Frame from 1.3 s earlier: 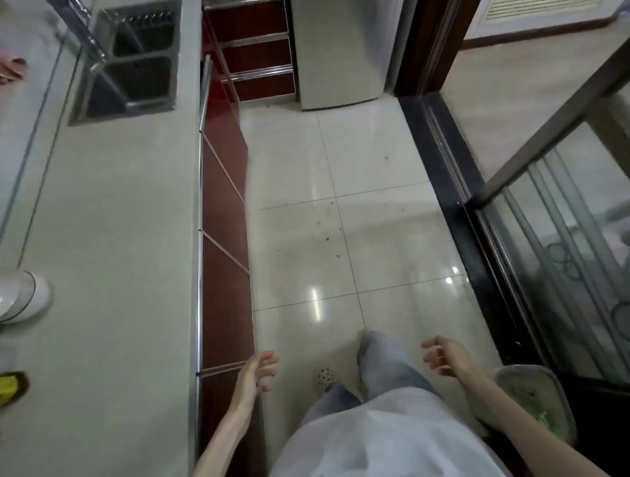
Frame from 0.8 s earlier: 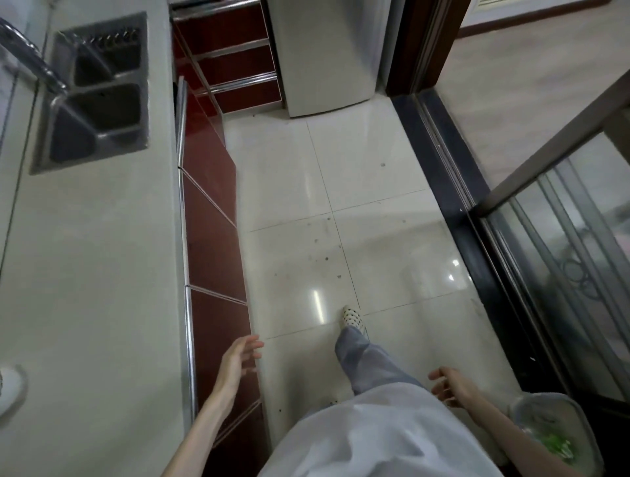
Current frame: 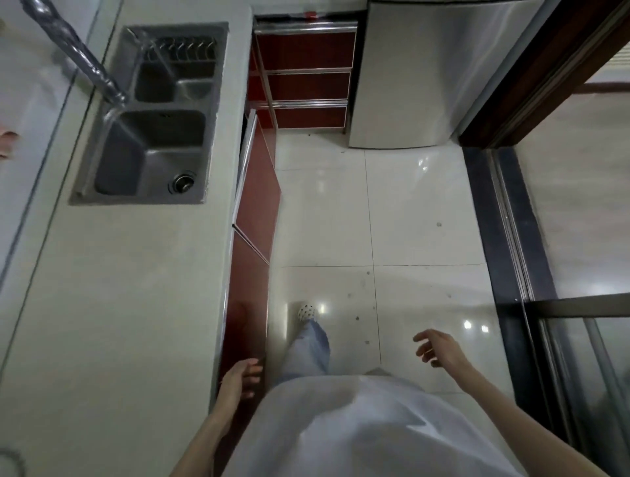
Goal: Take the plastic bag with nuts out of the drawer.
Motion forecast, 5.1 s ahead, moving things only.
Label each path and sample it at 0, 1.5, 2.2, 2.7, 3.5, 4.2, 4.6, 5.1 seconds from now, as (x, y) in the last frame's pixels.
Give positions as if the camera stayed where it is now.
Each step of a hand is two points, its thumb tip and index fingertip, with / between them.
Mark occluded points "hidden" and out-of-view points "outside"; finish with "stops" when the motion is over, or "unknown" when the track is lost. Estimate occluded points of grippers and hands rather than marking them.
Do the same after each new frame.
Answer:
clear plastic bag of nuts: hidden (310, 18) (310, 18) (310, 18) (310, 18) (310, 18) (310, 18) (304, 42)
left hand: (247, 366)/(259, 365) (243, 100)/(253, 98) (276, 32)/(281, 31) (276, 27)/(280, 30) (274, 40)/(282, 44) (274, 60)/(279, 72) (272, 54)/(278, 63) (264, 46)/(268, 47)
right hand: (428, 336)/(416, 345) (368, 89)/(361, 98) (329, 24)/(322, 25) (332, 27)/(329, 26) (335, 39)/(329, 39) (335, 53)/(327, 54) (327, 40)/(325, 44) (310, 32)/(309, 29)

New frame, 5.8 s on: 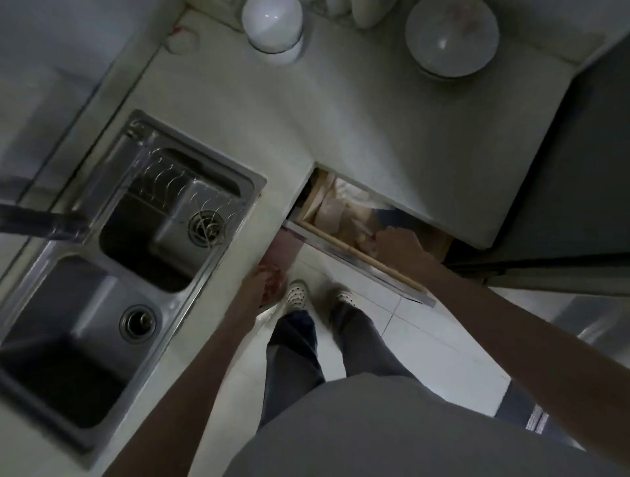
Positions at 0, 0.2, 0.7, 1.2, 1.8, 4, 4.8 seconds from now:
clear plastic bag of nuts: (366, 239) (360, 242) (271, 302) (292, 418) outside outside outside
left hand: (273, 276)/(281, 272) (251, 296)/(261, 298) (218, 458)/(228, 442) outside outside outside outside
right hand: (380, 242)/(382, 251) (365, 242)/(360, 236) (280, 304)/(297, 300) (289, 438)/(294, 423) outside outside outside

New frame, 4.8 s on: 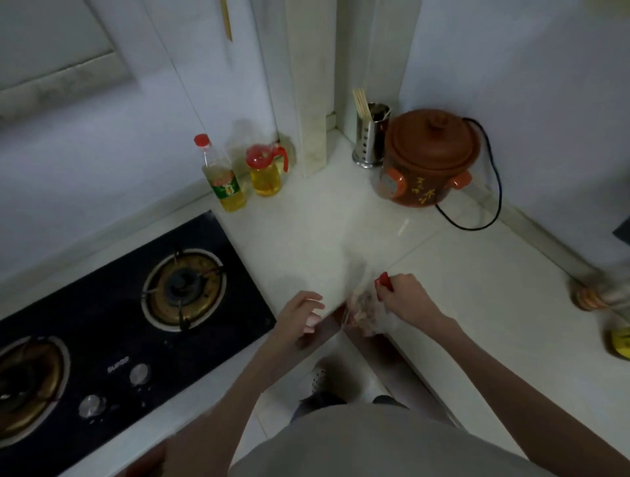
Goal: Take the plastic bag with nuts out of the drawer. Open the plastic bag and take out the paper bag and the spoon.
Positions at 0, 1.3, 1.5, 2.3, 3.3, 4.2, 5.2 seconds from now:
clear plastic bag of nuts: (366, 307) (341, 259) (342, 260) (347, 261) (347, 262) (340, 241) (328, 246)
left hand: (315, 303)/(321, 302) (349, 250)/(351, 235) (355, 253)/(352, 236) (350, 250)/(356, 236) (334, 256)/(340, 255) (326, 231)/(326, 215) (302, 232)/(313, 210)
right hand: (380, 281)/(385, 299) (344, 240)/(346, 249) (342, 236)/(347, 248) (351, 243)/(352, 253) (362, 253)/(358, 263) (351, 223)/(356, 236) (356, 216)/(365, 226)

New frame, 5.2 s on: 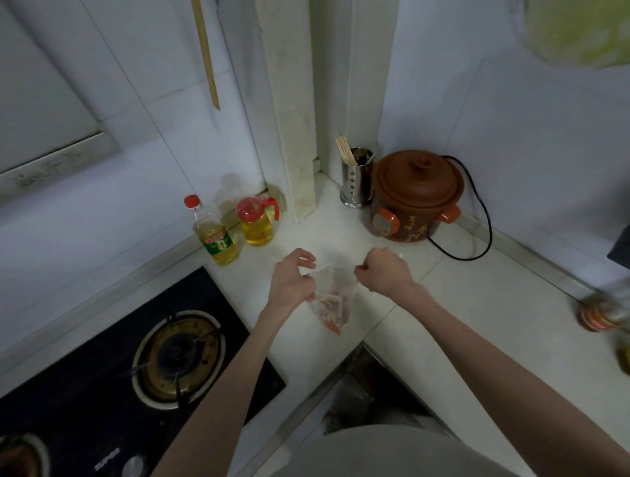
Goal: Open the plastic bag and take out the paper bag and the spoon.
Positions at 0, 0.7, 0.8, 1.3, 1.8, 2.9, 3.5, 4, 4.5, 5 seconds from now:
clear plastic bag of nuts: (333, 298) (323, 310) (327, 301) stops
left hand: (307, 288)/(316, 264) (300, 289)/(306, 280) (306, 287)/(307, 278) (346, 265)/(347, 266) (421, 315)/(431, 317) (469, 359)/(479, 362) (474, 382)/(487, 385) (501, 370)/(520, 377) outside outside
right hand: (359, 266)/(369, 274) (342, 276)/(351, 289) (352, 281)/(357, 293) (441, 336)/(436, 341) outside/(614, 351) outside outside outside outside outside

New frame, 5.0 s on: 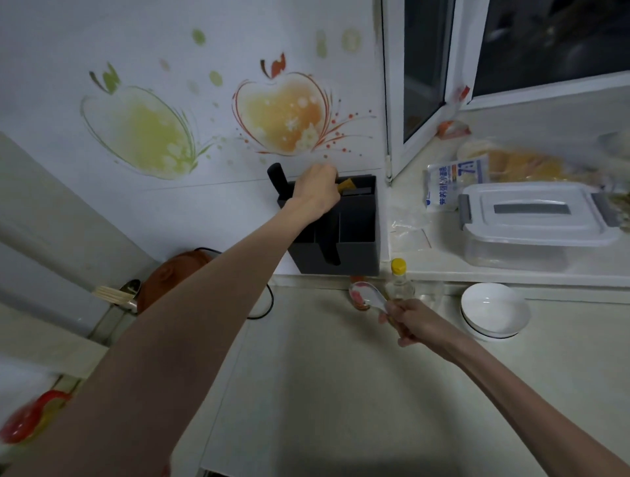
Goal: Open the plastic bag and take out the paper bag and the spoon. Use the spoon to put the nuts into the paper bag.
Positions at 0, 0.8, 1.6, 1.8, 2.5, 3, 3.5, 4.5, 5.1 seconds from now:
white spoon with red pattern: (370, 296) (379, 307) (373, 309) (371, 308) (356, 309) (314, 367) (240, 428) (177, 415) (55, 384)
brown paper bag: (345, 185) (344, 190) (342, 190) (342, 190) (316, 157) (224, 369) (116, 445) (69, 456) outside
stack of brown paper bags: hidden hidden hidden hidden (346, 160) (248, 370) (162, 433) (129, 420) (141, 413)
left hand: (329, 184)/(329, 185) (332, 191)/(337, 187) (329, 193)/(342, 188) (333, 193)/(340, 187) (266, 146)/(280, 127) (192, 397)/(195, 382) outside (47, 475)/(49, 468) outside
right hand: (386, 301)/(381, 321) (393, 312)/(388, 329) (387, 314)/(382, 329) (386, 313)/(379, 330) (370, 320)/(360, 332) (328, 377)/(323, 392) (256, 433)/(250, 455) (185, 426)/(178, 441) (62, 402)/(55, 406)

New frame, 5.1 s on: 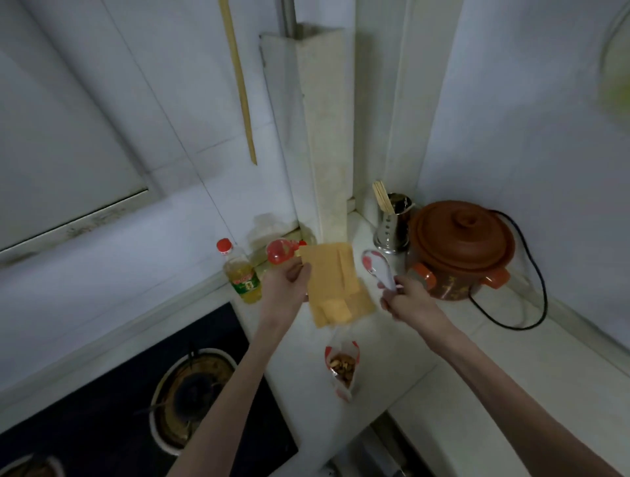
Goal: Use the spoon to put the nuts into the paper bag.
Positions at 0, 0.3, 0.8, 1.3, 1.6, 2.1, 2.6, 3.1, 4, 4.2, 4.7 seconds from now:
white spoon with red pattern: (379, 269) (354, 239) (384, 225) (384, 232) (366, 239) (335, 262) (318, 273) (330, 290) (342, 303) (346, 302) (346, 290)
brown paper bag: (327, 271) (347, 264) (375, 255) (372, 258) (354, 264) (332, 309) (332, 326) (341, 334) (338, 317) (341, 321) (337, 326)
left hand: (307, 265)/(316, 264) (338, 254)/(357, 248) (358, 251)/(367, 238) (363, 261)/(375, 248) (347, 266)/(357, 251) (335, 287)/(336, 277) (324, 297)/(329, 305) (331, 313)/(322, 330) (333, 311)/(333, 285) (335, 310)/(339, 284) (357, 357)/(340, 299)
right hand: (385, 293)/(377, 291) (347, 250)/(348, 272) (364, 255)/(371, 264) (362, 251)/(372, 268) (347, 255)/(351, 274) (332, 269)/(336, 294) (327, 289)/(332, 306) (334, 302)/(339, 322) (354, 312)/(366, 330) (352, 312)/(364, 327) (344, 309)/(353, 324)

